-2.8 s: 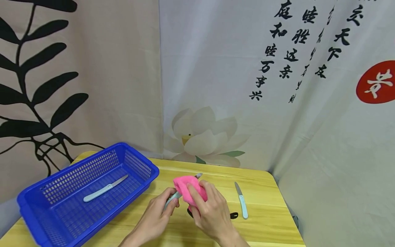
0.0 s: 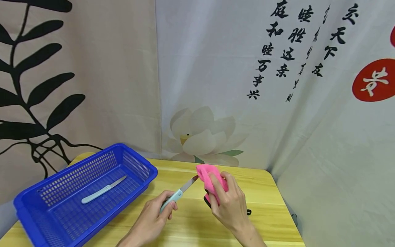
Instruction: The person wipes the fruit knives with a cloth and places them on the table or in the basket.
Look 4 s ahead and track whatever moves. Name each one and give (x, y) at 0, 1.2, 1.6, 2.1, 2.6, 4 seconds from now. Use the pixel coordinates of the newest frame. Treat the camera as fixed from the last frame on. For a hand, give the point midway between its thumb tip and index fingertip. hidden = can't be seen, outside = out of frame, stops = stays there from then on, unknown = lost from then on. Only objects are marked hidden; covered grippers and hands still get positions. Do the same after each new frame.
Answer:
pink cloth with black trim: (211, 180) (197, 187) (207, 181) (206, 184) (190, 195) (218, 182)
right hand: (207, 182) (192, 192) (204, 184) (202, 187) (186, 200) (212, 185)

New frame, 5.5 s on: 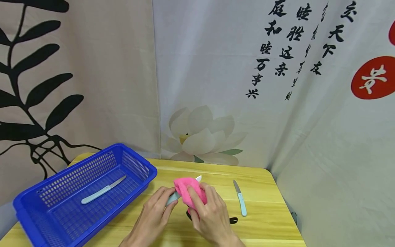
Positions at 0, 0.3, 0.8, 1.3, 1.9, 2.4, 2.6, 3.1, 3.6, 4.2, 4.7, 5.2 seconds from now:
pink cloth with black trim: (189, 191) (198, 186) (212, 180) (194, 194) (195, 192) (203, 185) (206, 183) (203, 185) (189, 192) (196, 188) (206, 181) (208, 182)
right hand: (186, 196) (194, 191) (207, 185) (190, 197) (191, 196) (198, 190) (202, 187) (199, 189) (185, 198) (191, 193) (202, 185) (203, 186)

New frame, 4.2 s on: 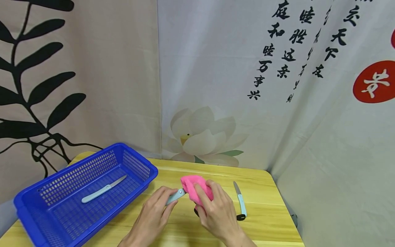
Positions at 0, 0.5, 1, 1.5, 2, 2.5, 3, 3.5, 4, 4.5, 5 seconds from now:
pink cloth with black trim: (197, 189) (207, 182) (209, 182) (193, 193) (196, 190) (203, 186) (211, 186) (221, 190) (230, 194) (243, 199) (253, 204)
fruit knife with pale blue handle: (183, 192) (182, 192) (182, 192) (180, 197) (183, 194) (181, 195) (161, 196) (133, 177) (112, 166) (102, 169) (98, 177)
left hand: (174, 196) (174, 197) (173, 196) (176, 197) (174, 197) (172, 199) (155, 199) (127, 181) (106, 169) (94, 170) (119, 160)
right hand: (192, 194) (204, 185) (205, 187) (189, 199) (192, 196) (198, 190) (207, 190) (217, 192) (225, 196) (237, 202) (248, 205)

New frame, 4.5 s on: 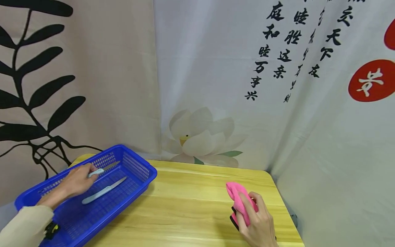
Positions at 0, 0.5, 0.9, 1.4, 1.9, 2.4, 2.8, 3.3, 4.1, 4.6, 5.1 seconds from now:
pink cloth with black trim: (241, 199) (251, 203) (260, 206) (268, 208) (270, 208) (270, 209) (269, 209) (270, 210) (264, 209) (242, 200) (208, 191)
fruit knife with pale blue handle: (101, 170) (97, 178) (94, 185) stops
fruit knife with pale blue handle: (239, 197) (239, 197) (239, 197) (239, 197) (239, 197) (239, 197) (240, 194) (240, 192) (222, 192) (207, 182) (195, 188)
left hand: (93, 172) (118, 161) (161, 159) (211, 182) (232, 195) (241, 200) (240, 205) (234, 203) (214, 200) (198, 192) (189, 195)
right hand: (235, 201) (246, 204) (254, 208) (261, 209) (265, 210) (265, 211) (264, 211) (265, 212) (258, 211) (237, 202) (203, 194)

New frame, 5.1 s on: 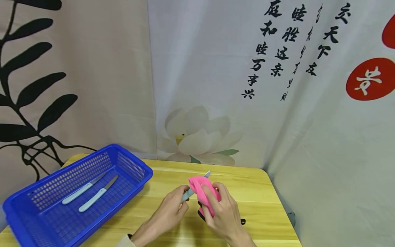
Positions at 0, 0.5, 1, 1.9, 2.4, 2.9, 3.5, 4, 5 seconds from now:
pink cloth with black trim: (204, 191) (195, 193) (202, 188) (194, 196) (195, 195) (203, 188) (204, 189) (190, 198) (205, 185)
fruit knife with pale blue handle: (191, 191) (183, 196) (187, 193) (179, 197) (181, 198) (184, 197) (181, 196) (177, 202) (179, 202)
left hand: (185, 196) (181, 196) (178, 199) (176, 199) (177, 202) (178, 205) (177, 202) (176, 206) (173, 209)
right hand: (200, 194) (191, 198) (197, 192) (189, 199) (190, 199) (198, 191) (199, 191) (185, 204) (201, 189)

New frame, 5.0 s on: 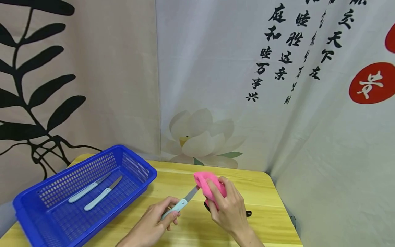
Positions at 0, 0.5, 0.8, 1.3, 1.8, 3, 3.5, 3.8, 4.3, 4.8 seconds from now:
pink cloth with black trim: (209, 186) (217, 182) (208, 187) (188, 194) (197, 191) (190, 194) (194, 192) (199, 189) (213, 183) (190, 193)
fruit knife with pale blue handle: (184, 202) (174, 193) (175, 191) (174, 197) (179, 193) (177, 197) (180, 195) (182, 192) (176, 191) (176, 196)
left hand: (178, 209) (169, 197) (167, 194) (171, 196) (171, 196) (174, 198) (174, 197) (172, 197) (169, 196) (173, 195)
right hand: (205, 189) (212, 185) (203, 189) (185, 199) (192, 195) (187, 199) (191, 197) (196, 193) (207, 187) (186, 197)

